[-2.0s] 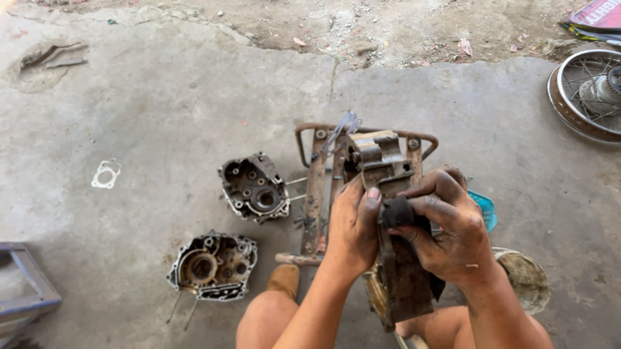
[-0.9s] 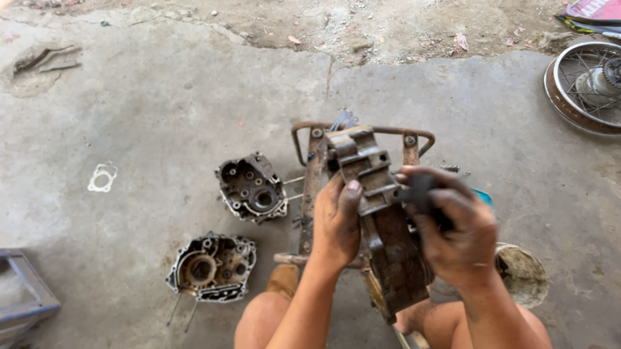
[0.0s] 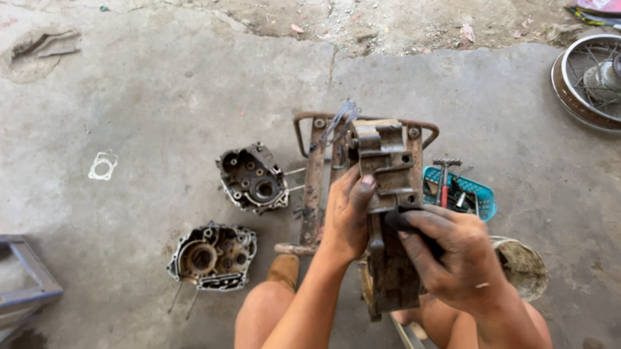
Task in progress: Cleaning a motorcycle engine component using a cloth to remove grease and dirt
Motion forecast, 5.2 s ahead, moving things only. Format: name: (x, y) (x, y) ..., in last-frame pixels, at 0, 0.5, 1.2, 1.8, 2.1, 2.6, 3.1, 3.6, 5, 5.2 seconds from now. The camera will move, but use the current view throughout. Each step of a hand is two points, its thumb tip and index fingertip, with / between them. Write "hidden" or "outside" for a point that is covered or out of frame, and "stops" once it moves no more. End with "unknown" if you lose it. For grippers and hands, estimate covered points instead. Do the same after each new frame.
black cloth rag: (404, 221) (402, 224) (400, 222) (445, 203) (426, 197) (430, 188) (419, 180) (420, 193) (423, 206) (424, 201)
left hand: (369, 181)/(388, 173) (361, 183)/(380, 177) (382, 191)/(389, 176) (383, 197)/(389, 176) (381, 189)/(392, 173) (390, 188)/(396, 176) (387, 193)/(396, 174) (381, 193)/(390, 175) (384, 187)/(384, 175) (387, 187)/(380, 175)
right hand: (406, 237)/(399, 226) (415, 241)/(403, 232) (410, 243)/(400, 234) (448, 221)/(458, 198) (402, 221)/(411, 198) (431, 185)/(419, 196) (401, 193)/(410, 188) (405, 211)/(407, 198) (409, 219)/(417, 210) (410, 214)/(423, 212)

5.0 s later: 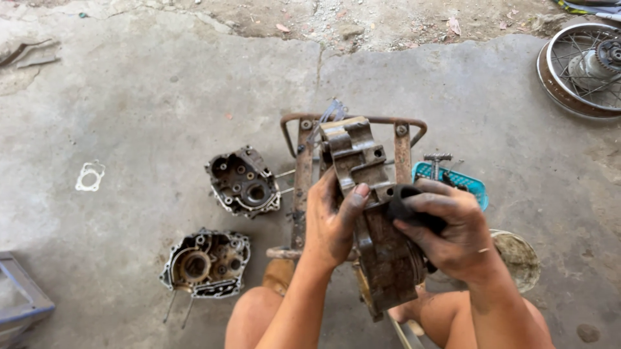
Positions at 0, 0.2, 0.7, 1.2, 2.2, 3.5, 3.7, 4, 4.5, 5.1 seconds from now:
greasy metal crankcase half: (374, 215) (372, 215) (365, 216) (366, 212) (377, 216) (382, 219) (384, 217) (387, 218) (376, 217) (375, 216)
black cloth rag: (409, 207) (411, 202) (414, 226) (429, 218) (401, 217) (419, 224) (405, 219) (398, 216) (426, 210) (402, 221)
left hand: (367, 192)/(369, 178) (370, 192)/(365, 179) (351, 193)/(356, 177) (351, 188)/(358, 170) (382, 197)/(378, 183) (376, 199)/(378, 173) (369, 192)/(380, 174) (359, 183)/(387, 176) (364, 190)/(366, 195) (370, 189)/(375, 183)
right hand: (396, 221)/(404, 212) (397, 216)/(410, 213) (415, 235)/(419, 221) (443, 217)/(425, 205) (389, 205)/(408, 151) (413, 230)/(402, 200) (401, 220)/(412, 201) (387, 213)/(414, 201) (418, 215)/(411, 195) (387, 233)/(400, 190)

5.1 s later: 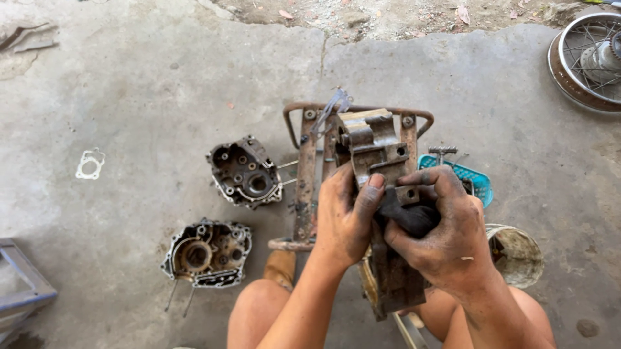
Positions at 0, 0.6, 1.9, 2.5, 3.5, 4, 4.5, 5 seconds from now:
black cloth rag: (409, 215) (448, 203) (411, 216) (414, 212) (436, 209) (415, 208) (406, 221) (410, 211)
left hand: (378, 182)/(383, 176) (373, 189)/(379, 177) (369, 177)/(374, 181) (368, 180)/(379, 171) (356, 183)/(364, 189) (349, 180)/(360, 188) (368, 187)/(381, 176) (394, 192)/(370, 144)
right hand: (394, 228)/(408, 184) (446, 198)/(439, 167) (401, 226)/(424, 234) (403, 221)/(435, 238) (419, 211)/(429, 217) (386, 216)/(423, 223) (385, 229)/(383, 206) (384, 219)/(381, 195)

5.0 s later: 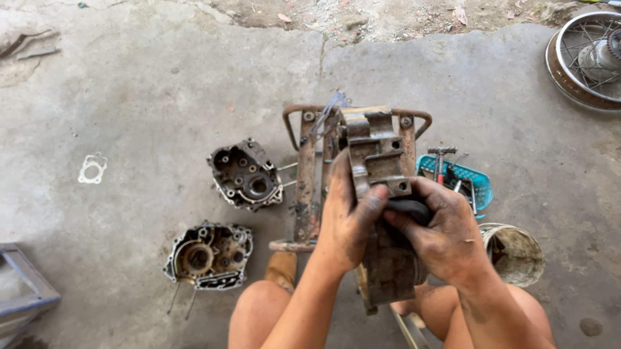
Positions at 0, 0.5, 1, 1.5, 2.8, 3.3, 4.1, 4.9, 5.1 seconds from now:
black cloth rag: (408, 210) (396, 226) (440, 212) (391, 236) (402, 233) (412, 234) (396, 238) stops
left hand: (390, 191)/(367, 145) (389, 186)/(360, 152) (368, 193)/(362, 148) (373, 188)/(373, 150) (344, 173)/(370, 147) (369, 175)/(363, 151) (369, 174)/(368, 151) (365, 176)/(362, 148) (363, 175)/(363, 145)
right hand: (383, 219)/(379, 195) (367, 237)/(375, 197) (420, 205)/(449, 182) (381, 237)/(391, 230) (389, 245)/(374, 224) (402, 249)/(399, 229) (383, 248)/(407, 242) (385, 248)/(406, 240) (378, 244)/(401, 240)

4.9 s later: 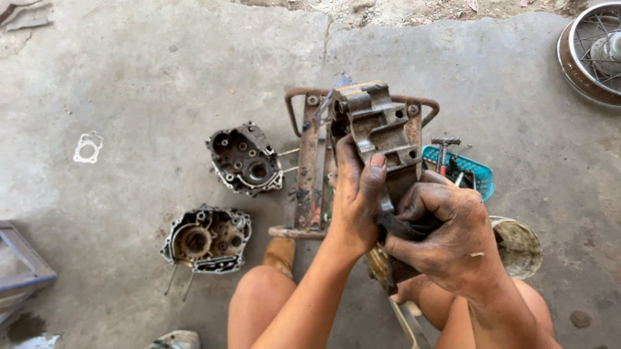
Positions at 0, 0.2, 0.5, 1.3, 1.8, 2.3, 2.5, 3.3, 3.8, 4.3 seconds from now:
greasy metal crankcase half: (388, 182) (389, 183) (389, 185) (390, 185) (387, 183) (382, 180) (381, 180) (383, 183) (387, 181) (386, 168)
black cloth rag: (407, 227) (405, 230) (424, 222) (408, 235) (428, 252) (401, 256) (401, 255) (445, 208) (433, 165) (426, 169)
left hand: (376, 164)/(373, 134) (374, 162)/(373, 131) (373, 163)/(373, 130) (376, 167)/(375, 134) (369, 159)/(371, 127) (362, 157)/(368, 124) (362, 157)/(367, 122) (360, 158)/(365, 120) (400, 161)/(372, 121) (411, 184)/(357, 120)
right hand: (392, 238)/(414, 231) (385, 234)/(409, 231) (411, 235)/(438, 233) (393, 242)/(417, 239) (412, 266)/(413, 248) (387, 256)/(412, 255) (385, 255)/(415, 254) (434, 199)/(445, 193) (425, 169)/(425, 152) (419, 159)/(420, 139)

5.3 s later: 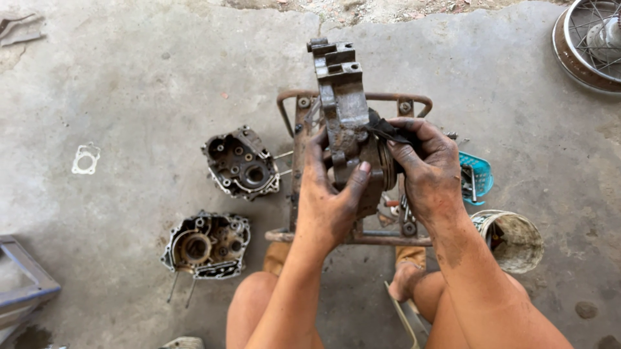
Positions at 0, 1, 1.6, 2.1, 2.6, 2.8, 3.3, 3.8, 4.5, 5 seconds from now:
greasy metal crankcase half: (349, 131) (356, 135) (353, 135) (358, 132) (358, 133) (362, 133) (370, 134) (369, 133) (292, 146) (266, 152)
black cloth rag: (390, 132) (440, 121) (481, 133) (459, 134) (423, 155) (422, 156) (419, 166) (406, 169) (386, 175) (386, 175)
left hand: (364, 168)/(329, 130) (363, 187)/(341, 143) (357, 185)/(335, 144) (364, 181)/(337, 137) (369, 182)/(339, 143) (372, 182)/(342, 143) (381, 183)/(352, 143) (379, 173)/(357, 147) (274, 226)/(276, 170) (250, 227)/(256, 178)
right hand: (386, 144)/(387, 124) (470, 122)/(481, 106) (508, 132)/(533, 115) (493, 130)/(504, 115) (443, 142)/(435, 143) (439, 146)/(433, 141) (420, 140)/(414, 134) (361, 160)/(370, 145) (298, 171)/(310, 168) (276, 174)/(283, 175)

